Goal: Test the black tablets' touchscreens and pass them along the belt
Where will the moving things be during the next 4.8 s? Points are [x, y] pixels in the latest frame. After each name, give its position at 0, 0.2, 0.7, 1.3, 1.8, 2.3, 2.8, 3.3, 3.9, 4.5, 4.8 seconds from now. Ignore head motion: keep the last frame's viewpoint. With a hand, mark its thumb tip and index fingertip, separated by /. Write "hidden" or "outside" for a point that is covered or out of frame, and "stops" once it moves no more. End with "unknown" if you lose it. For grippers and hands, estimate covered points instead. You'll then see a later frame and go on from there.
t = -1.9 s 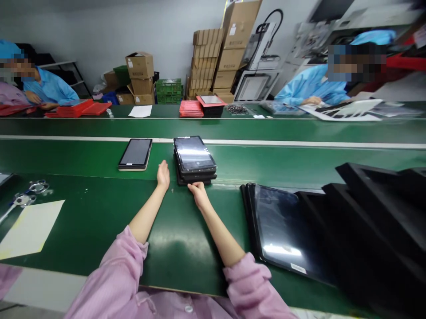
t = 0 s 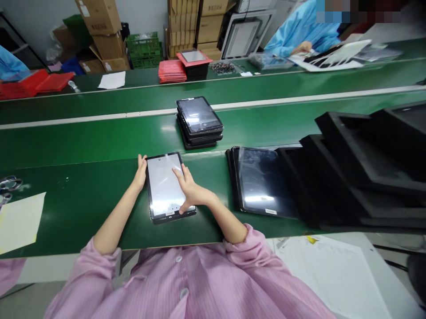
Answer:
black tablet: [169, 185] [170, 184] [169, 185] [168, 187] [174, 187] [168, 186] [169, 185] [174, 182] [177, 183] [186, 183] [186, 185]
left hand: [145, 158]/[143, 153] [145, 152]/[147, 148] [141, 154]/[146, 151] [144, 154]/[147, 150] [150, 169]/[148, 148] [151, 172]/[149, 149] [150, 170]/[154, 155] [151, 166]/[157, 158] [154, 170]/[155, 157] stops
right hand: [179, 216]/[174, 168] [179, 181]/[194, 149] [170, 190]/[166, 191] [174, 177]/[171, 173] [187, 168]/[182, 166] [173, 178]/[168, 166] [189, 160]/[180, 159] [199, 154]/[186, 160] [193, 157]/[187, 158] [200, 152]/[186, 152] [193, 156]/[182, 160]

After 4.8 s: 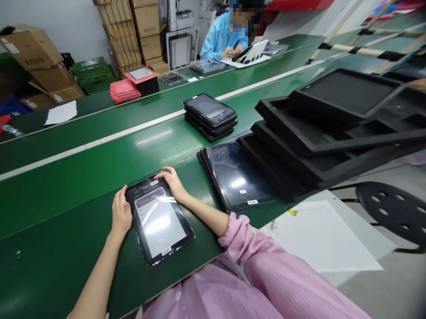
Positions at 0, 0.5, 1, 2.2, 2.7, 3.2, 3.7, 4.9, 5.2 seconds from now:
right hand: [164, 174]/[155, 180] [158, 199]/[162, 171] [168, 189]/[171, 188] [165, 187]/[166, 172] [157, 207]/[161, 174] [165, 189]/[166, 171] [162, 189]/[163, 171] [140, 179]/[148, 179] [143, 208]/[141, 183]

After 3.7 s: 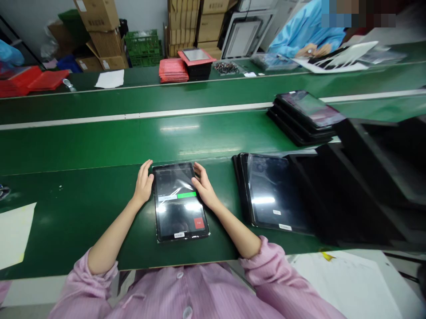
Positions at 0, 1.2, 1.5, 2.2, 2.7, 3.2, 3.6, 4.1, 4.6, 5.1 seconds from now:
black tablet: [179, 200] [180, 200] [181, 200] [180, 200] [182, 204] [177, 190] [180, 193] stops
right hand: [191, 178]/[194, 161] [170, 161]/[175, 163] [165, 188]/[168, 165] [166, 159]/[172, 165] [166, 180]/[164, 165] unknown

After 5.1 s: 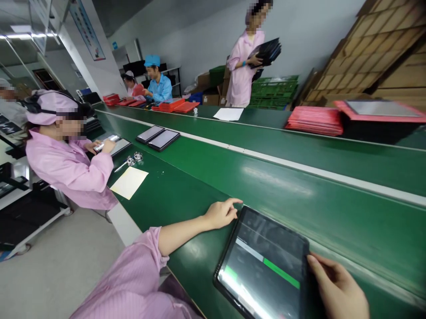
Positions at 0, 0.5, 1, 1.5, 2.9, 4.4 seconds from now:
black tablet: [264, 266] [257, 269] [240, 258] [237, 255] [250, 263] outside
left hand: [236, 211]/[241, 202] [239, 213]/[230, 215] [235, 281]/[260, 232] [243, 228]/[241, 205] [226, 196]/[233, 200] [228, 196]/[233, 200]
right hand: [307, 255]/[310, 257] [306, 255]/[309, 258] [310, 256]/[309, 258] [321, 258]/[311, 257] outside/[224, 317] [292, 248]/[283, 233]

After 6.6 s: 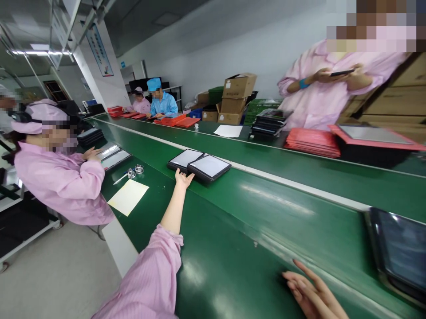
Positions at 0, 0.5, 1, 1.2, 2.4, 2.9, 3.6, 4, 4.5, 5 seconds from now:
black tablet: [209, 167] [228, 178] [273, 215] [287, 239] outside outside outside outside outside outside
black tablet: [185, 159] [197, 172] [228, 207] [237, 225] [225, 274] [222, 270] [227, 267] [228, 268] [229, 269] [219, 266]
left hand: [178, 168]/[182, 170] [204, 179]/[215, 181] [245, 229]/[255, 237] [247, 254]/[260, 263] [197, 276]/[195, 251] outside/[205, 265] [196, 289]/[194, 239] [209, 291]/[205, 244] [216, 279]/[215, 243] [261, 234]/[262, 237]
right hand: [300, 277]/[296, 263] [298, 279]/[292, 262] [320, 282]/[318, 272] [314, 286]/[310, 277] outside outside outside outside [317, 305]/[317, 280] [326, 288]/[318, 266]

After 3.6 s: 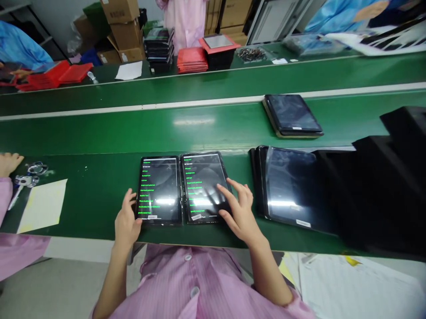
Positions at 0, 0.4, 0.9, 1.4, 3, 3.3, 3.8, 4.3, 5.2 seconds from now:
left hand: [141, 220]/[132, 190] [152, 212]/[139, 188] [154, 202]/[148, 181] [173, 152]/[177, 154] [176, 151]/[179, 149] [180, 153]/[177, 159] [178, 154]/[180, 154] [173, 157]/[178, 152] [163, 183]/[173, 150]
right hand: [219, 207]/[218, 184] [210, 195]/[205, 184] [201, 170]/[201, 157] [205, 158]/[202, 149] [231, 148]/[221, 144] [227, 146]/[216, 150] [226, 145]/[215, 154] [237, 142]/[214, 148] [205, 176]/[215, 146]

